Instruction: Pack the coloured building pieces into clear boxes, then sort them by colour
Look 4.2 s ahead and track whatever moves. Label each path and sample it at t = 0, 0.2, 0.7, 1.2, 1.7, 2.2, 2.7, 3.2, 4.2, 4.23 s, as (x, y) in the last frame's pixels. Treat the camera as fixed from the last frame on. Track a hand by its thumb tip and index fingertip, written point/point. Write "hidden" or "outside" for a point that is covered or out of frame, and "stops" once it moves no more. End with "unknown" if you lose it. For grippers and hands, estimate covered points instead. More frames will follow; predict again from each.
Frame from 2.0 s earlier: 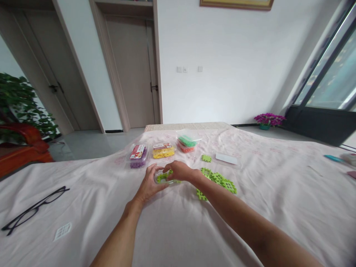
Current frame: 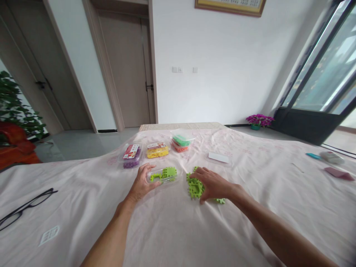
bunch of lime green pieces: (195, 185) (194, 182) (195, 181) (195, 181) (181, 166) (159, 176) (159, 174) (159, 173) hidden hidden
pile of lime green pieces: (214, 194) (214, 194) (214, 194) (214, 194) (214, 194) (214, 194) (214, 194) (198, 176) (192, 166) (191, 166)
right hand: (200, 200)/(190, 179) (198, 193)/(190, 179) (198, 193)/(196, 182) (198, 193)/(192, 178) (184, 175)/(180, 158) (163, 172)/(158, 161) (209, 182)/(202, 167) (203, 192)/(199, 166) (198, 168)/(196, 158) (200, 165)/(198, 157)

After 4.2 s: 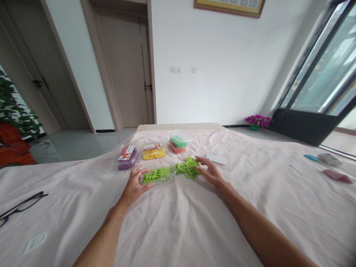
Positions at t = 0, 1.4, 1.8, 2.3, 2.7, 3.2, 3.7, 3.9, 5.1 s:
right hand: (197, 168)/(195, 159) (204, 165)/(204, 158) (203, 174)/(201, 162) (181, 173)/(180, 156) (170, 176)/(167, 173) (191, 164)/(189, 160) (196, 174)/(193, 165) (197, 166)/(195, 157) (194, 168)/(192, 159)

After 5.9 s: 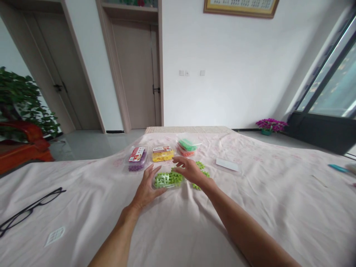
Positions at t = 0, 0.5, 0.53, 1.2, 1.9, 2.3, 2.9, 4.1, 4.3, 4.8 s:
pile of lime green pieces: (199, 174) (199, 174) (199, 174) (199, 174) (199, 174) (199, 174) (199, 174) (193, 170) stops
lime green frame piece: (196, 185) (198, 183) (198, 183) (190, 165) (173, 176) hidden hidden hidden hidden hidden
left hand: (165, 187)/(160, 168) (165, 187)/(164, 177) (164, 187)/(164, 177) (165, 187)/(164, 176) (165, 187)/(164, 175) (165, 187)/(162, 171) (164, 186)/(159, 167) stops
right hand: (174, 170)/(173, 159) (201, 185)/(201, 177) (201, 186)/(201, 177) (193, 165)/(194, 165) (191, 167)/(186, 166) (207, 183)/(207, 172) (196, 169)/(195, 162) (199, 170)/(197, 162) (197, 168)/(197, 162) (193, 176)/(189, 163)

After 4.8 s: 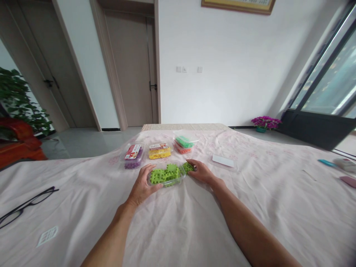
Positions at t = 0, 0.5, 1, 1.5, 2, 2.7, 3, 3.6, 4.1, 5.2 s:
clear lid with label: (223, 161) (223, 161) (223, 161) (223, 161) (223, 161) (223, 161) (222, 159) (219, 159) (204, 154) (166, 171)
pile of lime green pieces: (188, 168) (174, 163) (185, 169) (188, 169) (179, 159) (172, 170) (177, 171) (175, 171) (171, 170) hidden
left hand: (161, 184)/(156, 166) (163, 186)/(155, 163) (166, 189)/(166, 173) (161, 185)/(162, 174) (161, 185)/(162, 174) (165, 184)/(166, 174) (178, 183)/(178, 167) (168, 174)/(167, 160) (150, 170)/(149, 165) (155, 174)/(154, 175)
right hand: (190, 173)/(186, 161) (176, 171)/(172, 154) (190, 163)/(184, 154) (188, 174)/(184, 164) (178, 167)/(178, 152) (196, 158)/(193, 155) (220, 163)/(222, 154) (226, 168)/(224, 166) (216, 153)/(211, 149) (174, 157)/(176, 165)

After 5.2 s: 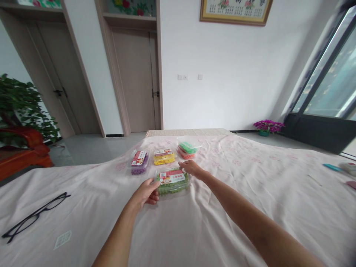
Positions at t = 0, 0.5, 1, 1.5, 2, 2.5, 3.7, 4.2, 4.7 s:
clear box for lime green pieces: (173, 182) (174, 183) (174, 182) (228, 170) (243, 170) (243, 163) stops
clear lid with label: (172, 177) (173, 177) (174, 177) (228, 166) (244, 167) (243, 160) stops
clear box of mint green pieces: (187, 148) (187, 148) (187, 148) (187, 148) (187, 148) (187, 148) (220, 164) (225, 167) (236, 168)
left hand: (162, 180)/(160, 181) (163, 182)/(161, 183) (158, 178)/(158, 177) (157, 184)/(159, 178) stops
right hand: (179, 163)/(181, 170) (178, 163)/(180, 170) (182, 166)/(185, 171) (241, 172)/(243, 175) (252, 173)/(253, 177) (253, 160)/(253, 163) (233, 166)/(235, 165) (244, 170)/(249, 163) (252, 173)/(255, 167)

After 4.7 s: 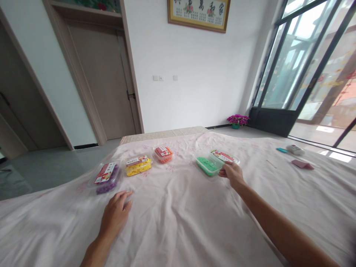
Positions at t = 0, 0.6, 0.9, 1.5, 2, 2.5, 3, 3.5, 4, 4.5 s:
clear box for lime green pieces: (225, 159) (225, 159) (225, 159) (222, 159) (220, 159) (205, 155) (207, 150) stops
clear lid with label: (224, 156) (224, 156) (224, 156) (219, 155) (220, 155) (205, 152) (207, 148) stops
clear box of mint green pieces: (209, 165) (209, 164) (205, 166) (201, 166) (201, 166) (201, 166) (206, 163) (216, 157) (219, 158) (219, 158)
right hand: (222, 168)/(224, 161) (224, 159)/(226, 155) (206, 167)/(208, 158) (215, 160)/(216, 151) (225, 167)/(222, 158) (207, 161)/(203, 151) (213, 170)/(201, 158) (207, 162)/(203, 149) (190, 159)/(190, 153) (159, 159)/(161, 152)

